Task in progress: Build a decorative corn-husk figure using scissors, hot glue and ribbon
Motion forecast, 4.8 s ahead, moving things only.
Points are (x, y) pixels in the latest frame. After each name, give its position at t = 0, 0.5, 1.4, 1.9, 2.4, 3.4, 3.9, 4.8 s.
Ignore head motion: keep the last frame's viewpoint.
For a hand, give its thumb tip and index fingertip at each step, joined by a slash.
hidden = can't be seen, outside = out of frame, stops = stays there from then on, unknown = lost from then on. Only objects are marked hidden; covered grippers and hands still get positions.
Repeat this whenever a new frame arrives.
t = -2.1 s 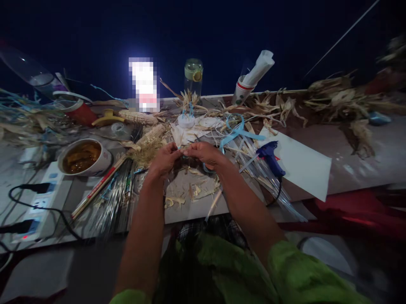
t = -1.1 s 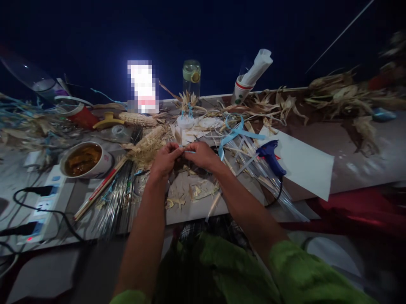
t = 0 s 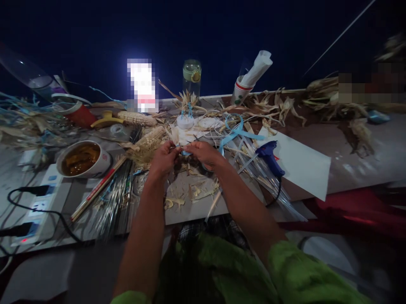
corn-husk figure: (176, 139) (177, 140) (177, 136) (176, 137) (174, 136) (166, 135) (162, 133) (166, 133)
light blue ribbon: (232, 134) (232, 134) (232, 134) (231, 134) (233, 134) (211, 152) (221, 147) (217, 134)
black-handled scissors: (200, 140) (200, 140) (200, 140) (200, 140) (200, 140) (200, 140) (207, 156) (205, 152)
left hand: (184, 148)/(178, 148) (184, 151)/(177, 151) (185, 147)/(179, 149) (183, 147)/(177, 149) (181, 147)/(177, 149) (175, 144)/(168, 144) (173, 143)/(165, 143) (176, 144)/(169, 144)
right hand: (183, 148)/(187, 153) (182, 155)/(186, 158) (183, 153)/(185, 153) (182, 147)/(188, 153) (190, 146)/(192, 147) (223, 138)/(223, 130) (214, 166)/(207, 163) (211, 154)/(209, 150)

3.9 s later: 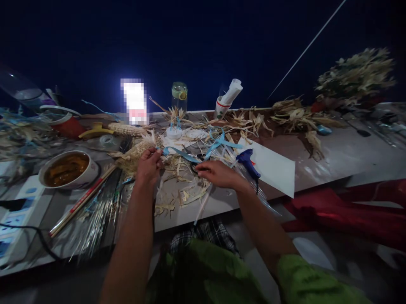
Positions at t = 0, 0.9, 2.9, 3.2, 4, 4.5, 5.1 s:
corn-husk figure: (154, 143) (157, 143) (160, 143) stops
light blue ribbon: (206, 155) (202, 144) (204, 145) (201, 145) stops
blue hot glue gun: (246, 160) (246, 160) hidden (241, 150) (194, 164) stops
left hand: (164, 151)/(156, 152) (167, 152)/(160, 152) (168, 153)/(160, 153) (169, 153)/(161, 154) stops
right hand: (200, 171)/(195, 169) (198, 162)/(196, 158) unknown

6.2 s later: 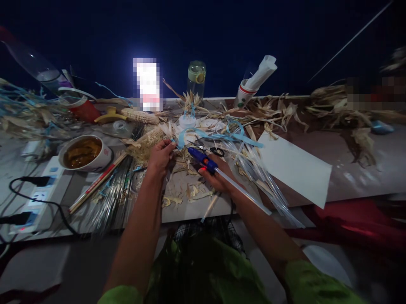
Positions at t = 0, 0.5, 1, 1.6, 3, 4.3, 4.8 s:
blue hot glue gun: (204, 160) (233, 155) (268, 160) (271, 165) stops
left hand: (178, 144)/(171, 146) (178, 143)/(171, 145) (180, 144)/(173, 145) (178, 144)/(171, 145) (182, 146)/(177, 149) (186, 148)/(181, 145) (182, 146)/(180, 147)
right hand: (200, 170)/(203, 166) (228, 165)/(235, 156) (263, 169)/(271, 165) (191, 134)/(185, 130) (185, 148)/(185, 151) (181, 150)/(187, 156) (186, 152)/(184, 156)

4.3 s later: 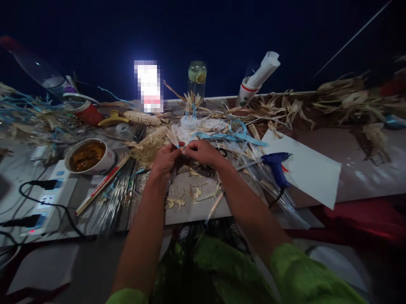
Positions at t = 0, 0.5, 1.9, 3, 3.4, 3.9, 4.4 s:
left hand: (187, 149)/(182, 146) (184, 147)/(182, 149) (177, 144)/(175, 140) (185, 146)/(181, 148) (184, 146)/(178, 147) (182, 147)/(177, 147) (179, 147)/(172, 148)
right hand: (183, 151)/(189, 157) (188, 153)/(186, 157) (194, 138)/(196, 139) (191, 148)/(189, 145) (193, 135)/(189, 139) (191, 147)/(187, 142) (204, 131)/(199, 126)

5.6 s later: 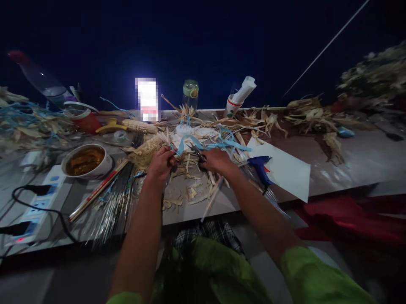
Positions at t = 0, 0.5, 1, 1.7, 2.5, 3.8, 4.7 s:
light blue ribbon: (208, 145) (202, 151) (206, 153) (208, 149) (212, 146) stops
black-handled scissors: (201, 158) (214, 154) (199, 168) (193, 165) (191, 162) (187, 163) (186, 164)
right hand: (205, 164)/(205, 159) (213, 160)/(208, 151) (201, 177)/(195, 173) (194, 174)/(189, 172) (195, 174)/(188, 172) (190, 178)/(188, 174) (190, 178)/(187, 176)

